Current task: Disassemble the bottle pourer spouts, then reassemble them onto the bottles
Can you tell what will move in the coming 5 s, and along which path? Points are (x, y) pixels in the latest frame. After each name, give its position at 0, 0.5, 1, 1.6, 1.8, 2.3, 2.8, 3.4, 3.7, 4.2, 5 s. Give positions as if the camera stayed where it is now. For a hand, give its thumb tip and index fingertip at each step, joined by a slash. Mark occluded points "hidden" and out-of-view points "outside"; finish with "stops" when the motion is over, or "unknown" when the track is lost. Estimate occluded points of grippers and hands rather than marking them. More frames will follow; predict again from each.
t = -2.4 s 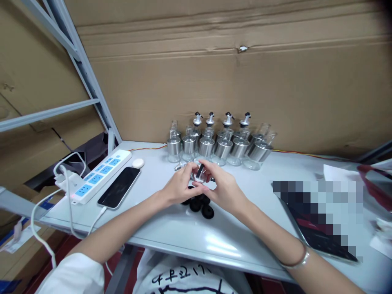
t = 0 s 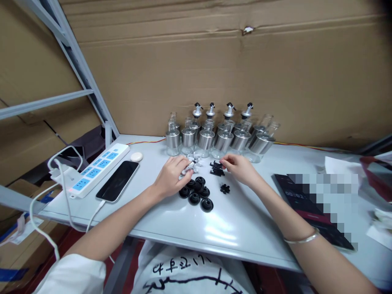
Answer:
silver pourer spout: (189, 167) (188, 168) (192, 176) (188, 169) (189, 170) (188, 168) (188, 169) (197, 169) (199, 170) (197, 178) (192, 175)
small black spout cap: hidden hidden (196, 177) (215, 169) (220, 174) (225, 181) (220, 185) hidden hidden hidden hidden
black rubber stopper: hidden hidden hidden hidden hidden hidden hidden (204, 168) (204, 170) (201, 178) (198, 179)
left hand: (192, 170)/(191, 170) (190, 169)/(191, 168) (195, 178)/(195, 176) (194, 171)/(190, 170) (195, 172)/(192, 172) (195, 170)/(190, 170) (196, 172)/(190, 171) (195, 174)/(191, 174) (195, 175)/(194, 175) (203, 184)/(200, 172) (199, 179)/(188, 184)
right hand: (222, 161)/(221, 166) (224, 162)/(221, 163) (197, 178)/(194, 180) (216, 167)/(218, 174) (220, 175)/(221, 178) (225, 183)/(226, 184) (216, 183)/(220, 187) (206, 171)/(201, 177) (203, 169)/(206, 175) (198, 179)/(206, 177) (200, 186)/(202, 192)

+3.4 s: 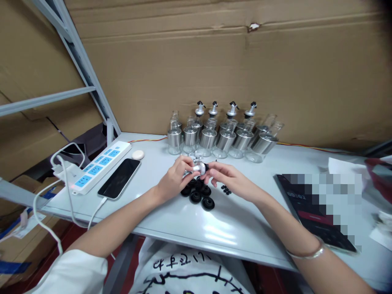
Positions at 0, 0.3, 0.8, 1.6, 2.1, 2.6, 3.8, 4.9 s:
glass bottle with steel sleeve: (199, 127) (199, 127) (199, 127) (199, 127) (199, 127) (199, 127) (200, 129) (243, 145)
silver pourer spout: (199, 168) (201, 169) (199, 177) (194, 174) (177, 149) (183, 160) hidden hidden
black rubber stopper: (206, 167) (207, 169) (203, 177) (200, 178) (212, 166) (203, 190) (202, 180) (202, 180)
silver pourer spout: (200, 109) (200, 109) (200, 109) (200, 109) (200, 109) (200, 109) (203, 108) (218, 128)
black spout lever: (201, 104) (201, 104) (201, 104) (201, 104) (201, 104) (201, 104) (203, 102) (211, 121)
black rubber stopper: (200, 115) (200, 115) (200, 115) (200, 115) (200, 115) (200, 115) (202, 114) (228, 133)
left hand: (197, 173)/(193, 172) (197, 174)/(196, 174) (205, 183)/(202, 171) (201, 178)/(190, 183) (180, 149)/(181, 151) (186, 160)/(186, 151) (202, 117)/(199, 109) (229, 146)/(223, 127)
right hand: (208, 170)/(203, 176) (205, 168)/(208, 174) (200, 178)/(208, 176) (202, 185)/(204, 191) (217, 172)/(214, 172) (206, 194)/(194, 190) (231, 154)/(227, 148) (232, 158)/(241, 135)

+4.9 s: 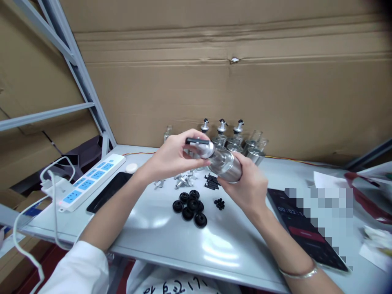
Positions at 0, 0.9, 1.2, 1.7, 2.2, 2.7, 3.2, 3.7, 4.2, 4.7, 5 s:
glass bottle with steel sleeve: (225, 164) (220, 189) (233, 192) (221, 190) (196, 173) (185, 148) stops
silver pourer spout: (203, 148) (186, 159) (190, 155) (189, 150) (180, 134) (169, 125) (171, 128) (180, 137) (178, 137) stops
black spout lever: (197, 141) (183, 156) (186, 153) (184, 150) hidden hidden hidden hidden hidden hidden hidden
black rubber stopper: (213, 152) (192, 162) (197, 157) (196, 151) (186, 130) (174, 120) (175, 125) (184, 135) (182, 135) stops
left hand: (215, 163)/(209, 145) (199, 173)/(187, 169) (204, 169)/(195, 158) (209, 168)/(197, 152) (204, 142)/(188, 136) (192, 128)/(177, 124) (185, 130)/(178, 128) (189, 139)/(185, 137) (187, 139)/(183, 137) stops
right hand: (222, 172)/(228, 152) (221, 210)/(210, 186) (251, 193)/(206, 188) (238, 209)/(207, 190) (201, 183)/(202, 152) (219, 165)/(228, 142) (225, 164)/(230, 144) (221, 167)/(225, 148) (208, 174)/(206, 164) (185, 180)/(184, 166) (175, 181)/(176, 169)

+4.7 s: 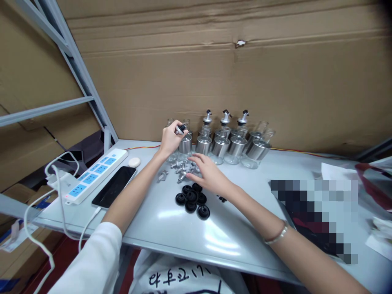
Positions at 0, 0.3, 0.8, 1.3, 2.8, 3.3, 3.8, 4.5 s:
silver pourer spout: (179, 129) (178, 130) (178, 128) (171, 137) (176, 159) (190, 185) (199, 171) (195, 182)
black spout lever: hidden hidden hidden hidden hidden (187, 184) (200, 163) (201, 176)
black rubber stopper: (183, 127) (182, 128) (181, 127) (175, 135) (180, 156) (197, 185) (197, 182) hidden
left hand: (188, 132)/(183, 131) (187, 132)/(183, 131) (185, 133)/(182, 131) (174, 141)/(173, 137) (186, 165)/(180, 160) (202, 194)/(192, 179) (192, 181)/(201, 177) (206, 192)/(197, 185)
right hand: (188, 174)/(186, 160) (178, 175)/(178, 163) (177, 179)/(177, 165) (176, 179)/(175, 166) (198, 163)/(193, 160) (194, 188)/(200, 184) (196, 185)/(208, 181) (199, 181)/(194, 169)

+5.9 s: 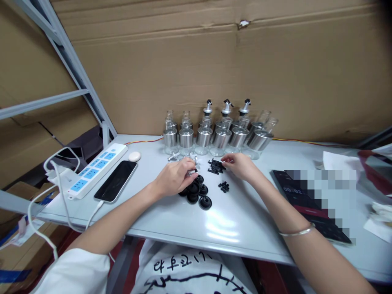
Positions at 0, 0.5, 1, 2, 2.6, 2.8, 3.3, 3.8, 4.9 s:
silver pourer spout: (191, 171) (194, 172) (195, 171) (194, 173) (195, 172) (190, 172) (191, 176) (192, 175) (199, 166)
small black spout cap: hidden hidden hidden (198, 173) (203, 172) (217, 172) (221, 181) (221, 184) hidden
left hand: (196, 174)/(196, 170) (198, 175)/(199, 172) (197, 174)/(199, 172) (197, 175)/(198, 174) (198, 174)/(197, 171) (196, 172)/(195, 172) (196, 176)/(196, 175) (195, 175)/(196, 174) (196, 172)/(204, 162)
right hand: (224, 163)/(220, 162) (221, 165)/(216, 166) (219, 156)/(215, 157) (197, 174)/(198, 175) (204, 175)/(201, 176) (222, 174)/(216, 174) (216, 178)/(223, 186) (219, 182)/(224, 187) (203, 166)/(210, 167)

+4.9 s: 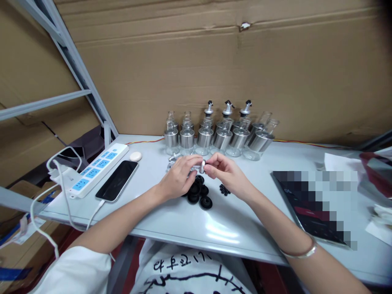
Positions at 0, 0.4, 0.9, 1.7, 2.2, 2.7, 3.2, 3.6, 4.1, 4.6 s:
silver pourer spout: (200, 167) (198, 169) (194, 170) (193, 167) (196, 170) (193, 168) (191, 168) (182, 152) (185, 159) (184, 160)
black rubber stopper: (205, 167) (203, 169) (201, 170) (200, 167) (202, 172) (199, 169) (198, 169) (220, 150) (205, 178) (215, 196)
left hand: (197, 172)/(205, 162) (205, 178)/(202, 163) (203, 180)/(201, 165) (198, 175)/(198, 162) (198, 177)/(198, 163) (198, 178)/(197, 161) (195, 179)/(195, 162) (182, 158)/(181, 148) (188, 164)/(188, 153) (188, 165)/(188, 152)
right hand: (204, 166)/(211, 167) (201, 168)/(207, 171) (201, 171)/(207, 174) (207, 159)/(200, 163) (199, 167)/(202, 174) (197, 169)/(203, 171) (202, 173)/(201, 176) (224, 153)/(219, 148) (208, 181)/(204, 179) (219, 199)/(214, 197)

